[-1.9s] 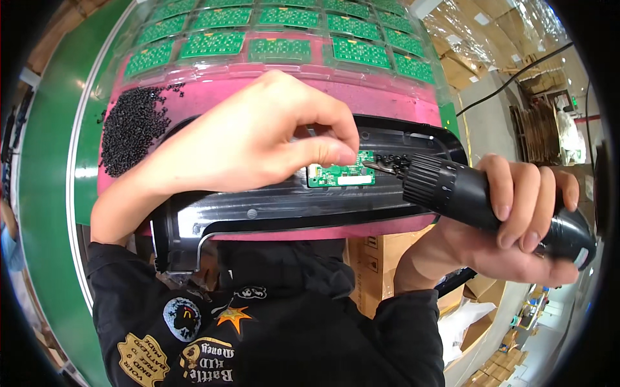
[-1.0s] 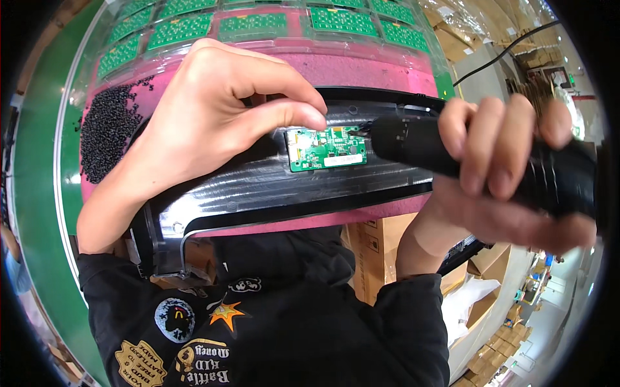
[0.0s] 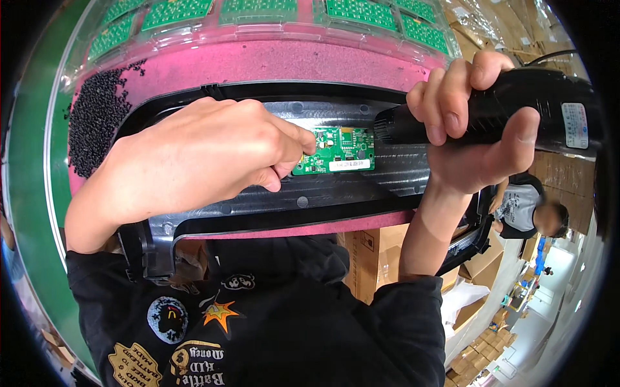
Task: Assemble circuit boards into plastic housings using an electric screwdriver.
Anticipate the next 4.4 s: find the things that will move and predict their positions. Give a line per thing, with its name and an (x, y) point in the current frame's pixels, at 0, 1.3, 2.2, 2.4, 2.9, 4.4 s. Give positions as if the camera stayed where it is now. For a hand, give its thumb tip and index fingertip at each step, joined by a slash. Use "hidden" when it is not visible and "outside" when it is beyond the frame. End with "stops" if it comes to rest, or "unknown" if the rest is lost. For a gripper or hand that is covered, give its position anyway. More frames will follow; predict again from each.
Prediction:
black electric screwdriver: (484, 116) (488, 187) (451, 95) (438, 68) (481, 196) (413, 293)
left hand: (267, 181)/(260, 165) (314, 135)/(325, 114) (284, 105)/(278, 92) (272, 107)/(276, 94) (310, 134)/(319, 118) (278, 152)/(282, 129)

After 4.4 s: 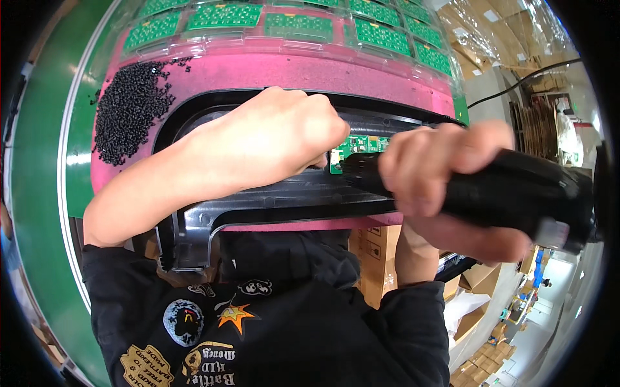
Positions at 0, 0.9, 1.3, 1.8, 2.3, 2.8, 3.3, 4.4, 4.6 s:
black electric screwdriver: (470, 189) (492, 177) (493, 178) (471, 153) (450, 98) (427, 99) stops
black plastic housing: (312, 179) (312, 179) (312, 179) (312, 179) (312, 179) (312, 179) (348, 173) (16, 208) (26, 243)
green circuit board: (360, 152) (360, 152) (360, 152) (360, 152) (360, 152) (360, 152) (358, 169) (35, 235) hidden
black plastic housing: hidden hidden hidden hidden hidden hidden hidden (459, 262) (490, 243)
left hand: (317, 155)/(322, 135) (460, 110)/(510, 33) (518, 287)/(582, 286) (509, 296)/(565, 289) outside (348, 379)/outside (193, 223)/(190, 223) (27, 230)/(27, 216) (25, 177)/(37, 151)
right hand: (520, 285)/(463, 137) (543, 219)/(499, 143) (518, 197)/(478, 151) (477, 167)/(463, 125) (493, 94)/(482, 92) (486, 274)/(509, 240) (489, 380)/(514, 354) (465, 248)/(468, 253) (470, 252)/(478, 253)

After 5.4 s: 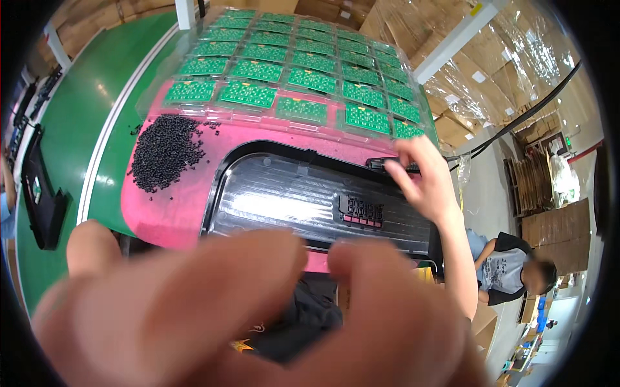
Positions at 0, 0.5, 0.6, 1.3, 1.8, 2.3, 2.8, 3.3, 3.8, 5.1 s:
black electric screwdriver: (402, 164) (402, 164) (402, 164) (402, 164) (402, 164) (402, 164) (402, 164) (402, 164) (414, 163) (452, 211)
black plastic housing: (325, 203) (322, 210) (318, 213) (327, 218) stops
green circuit board: (367, 119) (366, 120) (373, 115) (374, 188) (352, 211) stops
left hand: (289, 245)/(332, 222) (274, 156)/(274, 147) (259, 156)/(259, 146) (337, 209)/(353, 165) (323, 223)/(338, 189) (323, 226)/(340, 189) (321, 227)/(337, 190) (325, 310)/(358, 300) (249, 304)/(277, 321) (354, 209)/(361, 200)
right hand: (394, 167)/(397, 152) (383, 111)/(377, 109) (391, 111)/(387, 107) (388, 224)/(409, 168) (373, 229)/(382, 200) (372, 229)/(381, 199) (370, 230)/(379, 200) (435, 186)/(448, 161) (434, 162)/(441, 150) (527, 239)/(498, 198)

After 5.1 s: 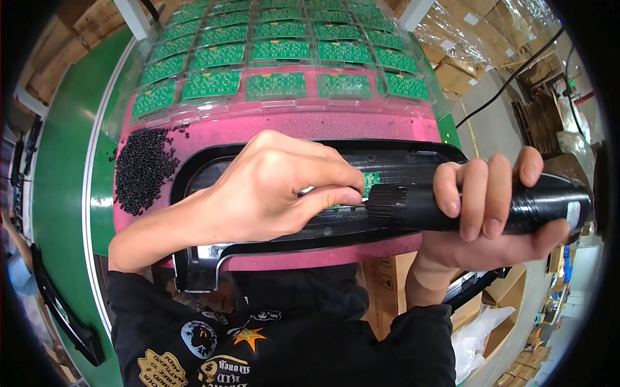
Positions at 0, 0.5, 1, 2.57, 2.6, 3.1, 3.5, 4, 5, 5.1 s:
black electric screwdriver: (475, 206) (474, 222) (462, 222) (467, 158) (466, 156) (461, 148) (436, 188) (437, 155) (432, 177) (433, 172)
left hand: (344, 198)/(351, 186) (338, 193)/(347, 183) (332, 195)/(346, 181) (310, 207)/(315, 194) (309, 206)/(313, 194) (307, 200)/(311, 192) (333, 178)/(340, 164) (313, 180)/(317, 168) (320, 182)/(328, 165) (319, 181)/(326, 166)
right hand: (567, 228)/(532, 170) (548, 297)/(552, 215) (533, 300)/(537, 208) (508, 149)/(456, 122) (508, 148)/(455, 122) (487, 147)/(429, 109) (546, 291)/(529, 161) (528, 188)/(428, 97) (528, 261)/(463, 126) (525, 248)/(449, 120)

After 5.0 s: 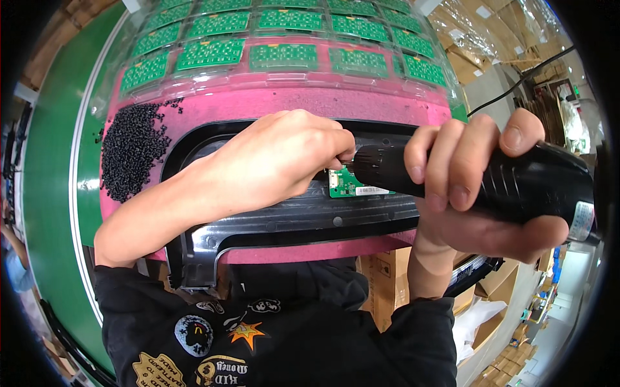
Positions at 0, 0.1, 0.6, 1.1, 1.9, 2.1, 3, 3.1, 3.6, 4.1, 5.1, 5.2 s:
black electric screwdriver: (472, 180) (472, 173) (461, 133) (461, 137) (496, 191) (495, 180) (490, 180) (491, 178) (488, 187) (484, 233) (460, 181) (452, 166)
left hand: (333, 168)/(342, 149) (330, 166)/(340, 150) (325, 148)/(309, 143) (314, 168)/(308, 154) (309, 191)/(317, 181) (308, 193)/(314, 181) (311, 197)/(310, 188) (307, 197)/(306, 190) (333, 183)/(333, 171) (350, 194)/(354, 181) (287, 76)/(298, 51) (285, 71)/(289, 45)
right hand: (554, 281)/(520, 133) (553, 268)/(508, 125) (513, 141)/(416, 83) (526, 145)/(434, 81) (560, 213)/(515, 147) (550, 190)/(502, 142) (546, 191)/(492, 139) (547, 190)/(491, 139) (537, 204)/(488, 140) (555, 299)/(554, 228) (491, 248)/(420, 153) (463, 206)/(401, 135)

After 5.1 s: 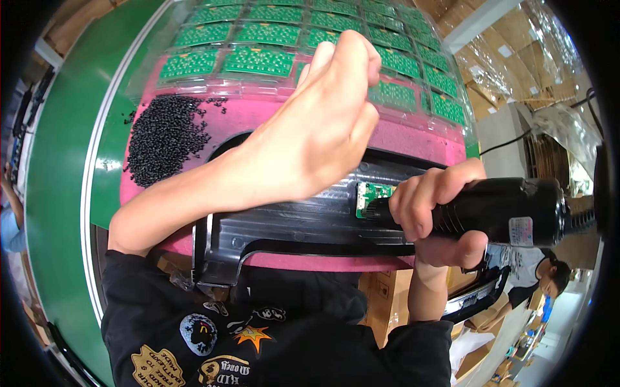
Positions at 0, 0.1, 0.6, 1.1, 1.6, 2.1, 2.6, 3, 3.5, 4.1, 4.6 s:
black electric screwdriver: (470, 211) (464, 198) (459, 141) (439, 148) stops
black plastic housing: (334, 211) (334, 211) (343, 199) (245, 59) (49, 182) (42, 231) stops
green circuit board: (380, 201) (380, 201) (380, 201) (177, 68) (33, 198) (39, 234) stops
black plastic housing: hidden hidden hidden (450, 309) (470, 296) (489, 283) (348, 224) (341, 213) (346, 221) stops
green circuit board: (397, 63) (397, 63) (397, 63) (397, 63) (397, 63) (397, 63) (397, 63) (398, 63) (424, 75) (376, 205) (367, 207)
left hand: (345, 102)/(362, 83) (342, 96)/(353, 75) (281, 144)/(293, 134) (67, 193)/(44, 173) (47, 219)/(45, 208) (55, 158)/(48, 134) (301, 181)/(308, 149) (293, 165)/(294, 143) (308, 146)/(320, 78) (331, 219)/(355, 179) (326, 222)/(343, 184)
right hand: (496, 256)/(446, 184) (481, 223)/(433, 168) (502, 136)/(487, 131) (522, 260)/(526, 259) (468, 258)/(471, 265) (484, 285)/(491, 286) (437, 261)/(447, 259) (411, 76)/(410, 50) (413, 93)/(450, 33) (399, 228)/(412, 189) (392, 226)/(402, 193)

